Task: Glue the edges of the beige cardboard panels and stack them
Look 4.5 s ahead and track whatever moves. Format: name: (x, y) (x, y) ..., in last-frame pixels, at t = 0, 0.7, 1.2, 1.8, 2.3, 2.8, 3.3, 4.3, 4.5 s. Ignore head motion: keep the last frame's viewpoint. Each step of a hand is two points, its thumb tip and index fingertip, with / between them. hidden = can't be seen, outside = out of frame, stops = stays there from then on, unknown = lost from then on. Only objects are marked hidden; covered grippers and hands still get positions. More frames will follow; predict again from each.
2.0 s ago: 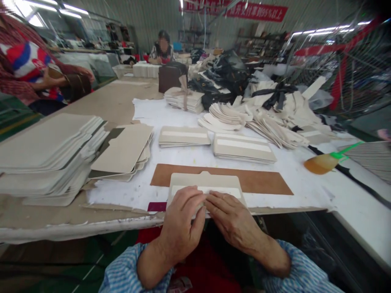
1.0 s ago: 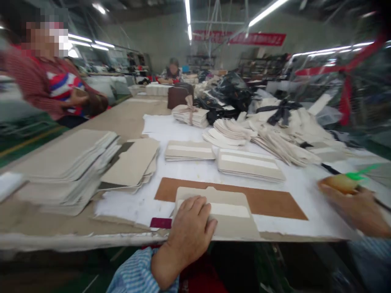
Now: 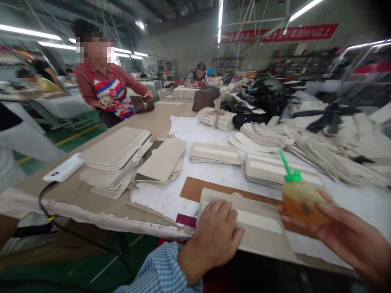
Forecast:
glue bottle with green nozzle: hidden (246, 194) (235, 189) (228, 184) (230, 183) (231, 182) (245, 184) (285, 192) (295, 194)
left hand: (243, 231)/(238, 221) (246, 231)/(240, 221) (245, 231)/(239, 222) (245, 231)/(239, 222) (243, 230)/(238, 222) (244, 230)/(239, 220) (243, 230)/(239, 218) (239, 227)/(238, 214) (239, 227)/(238, 213)

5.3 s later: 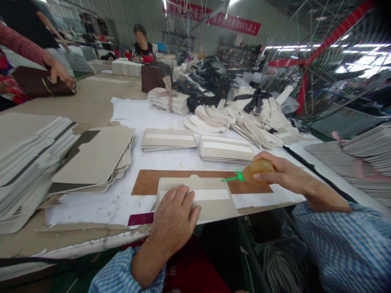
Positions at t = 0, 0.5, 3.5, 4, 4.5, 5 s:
glue bottle with green nozzle: (257, 171) (259, 177) hidden hidden (293, 167) (293, 167)
narrow white strip: hidden hidden hidden hidden (202, 209) (199, 191)

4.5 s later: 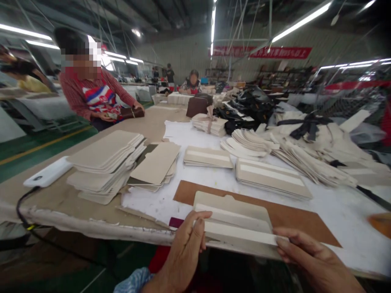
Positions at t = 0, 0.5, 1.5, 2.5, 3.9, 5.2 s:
narrow white strip: (239, 233) (236, 211) (231, 203) (232, 200) (233, 199) (235, 201)
left hand: (202, 218)/(210, 218) (203, 203)/(208, 202) (196, 199)/(196, 189) (200, 196)/(200, 197) (198, 193)/(198, 194) (207, 203)/(204, 195)
right hand: (280, 241)/(273, 238) (272, 214)/(271, 218) (263, 211)/(264, 213) (263, 209)/(263, 209) (269, 201)/(272, 208) (276, 220)/(272, 216)

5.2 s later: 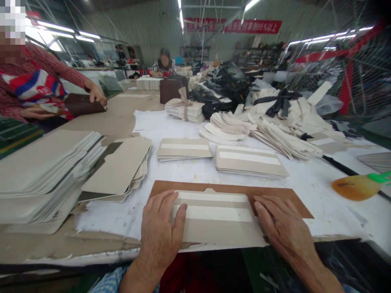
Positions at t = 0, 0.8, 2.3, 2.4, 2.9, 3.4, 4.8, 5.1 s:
glue bottle with green nozzle: (357, 187) (357, 187) (357, 187) (357, 187) (357, 187) (357, 187) (354, 178) (355, 176)
beige cardboard panel with tab: (214, 218) (245, 196) (248, 161) stops
narrow white strip: (212, 197) (246, 179) (246, 152) stops
beige cardboard panel with tab: (185, 147) (185, 147) (180, 148) (180, 148) (176, 146) (202, 218) (205, 212) (205, 218)
left hand: (182, 205)/(180, 195) (215, 199)/(198, 174) (184, 190)/(175, 170) (185, 191)/(177, 170) (184, 189)/(181, 172) (172, 249)/(169, 237) (206, 226)/(204, 209) (208, 225)/(205, 210)
right hand: (255, 206)/(251, 201) (282, 191)/(287, 178) (191, 156)/(191, 157) (192, 158)/(193, 160) (192, 148)/(191, 149) (225, 226)/(214, 219) (343, 175)/(351, 176) (340, 175)/(362, 175)

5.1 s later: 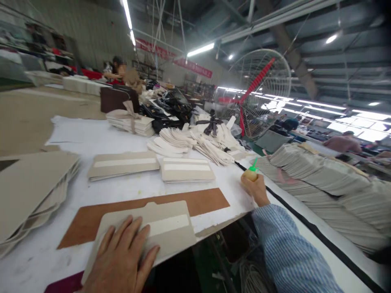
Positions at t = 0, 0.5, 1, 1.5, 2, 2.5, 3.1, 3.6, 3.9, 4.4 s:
glue bottle with green nozzle: (250, 175) (177, 202) (149, 199) (134, 211) (121, 210) (101, 217) (108, 214) (121, 208) (136, 203) (154, 198)
beige cardboard panel with tab: (147, 236) (157, 234) (160, 219) (160, 236) (158, 236) (159, 235) (160, 236) (159, 235) stops
left hand: (153, 245)/(150, 228) (162, 248)/(153, 229) (147, 228)/(150, 227) (164, 247)/(152, 227) stops
right hand: (243, 175)/(252, 174) (187, 206)/(192, 188) (161, 194)/(166, 188) (145, 210)/(158, 189) (136, 210)/(145, 190) (123, 216)/(128, 204) (123, 215)/(127, 205) (129, 211)/(134, 201) (139, 208)/(143, 199) (155, 203)/(158, 194)

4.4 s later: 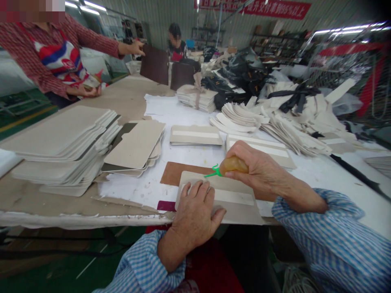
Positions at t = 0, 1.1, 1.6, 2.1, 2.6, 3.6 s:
glue bottle with green nozzle: (233, 166) (273, 173) (295, 179) (295, 184) (364, 182) (344, 177)
left hand: (223, 210)/(215, 191) (221, 208)/(214, 190) (220, 206)/(213, 190) (218, 205)/(213, 190) (216, 203)/(212, 188) (214, 204)/(212, 189)
right hand: (226, 172)/(229, 164) (261, 179)/(267, 171) (281, 183)/(289, 175) (290, 181)/(294, 170) (381, 177)/(376, 179) (352, 185)/(366, 190)

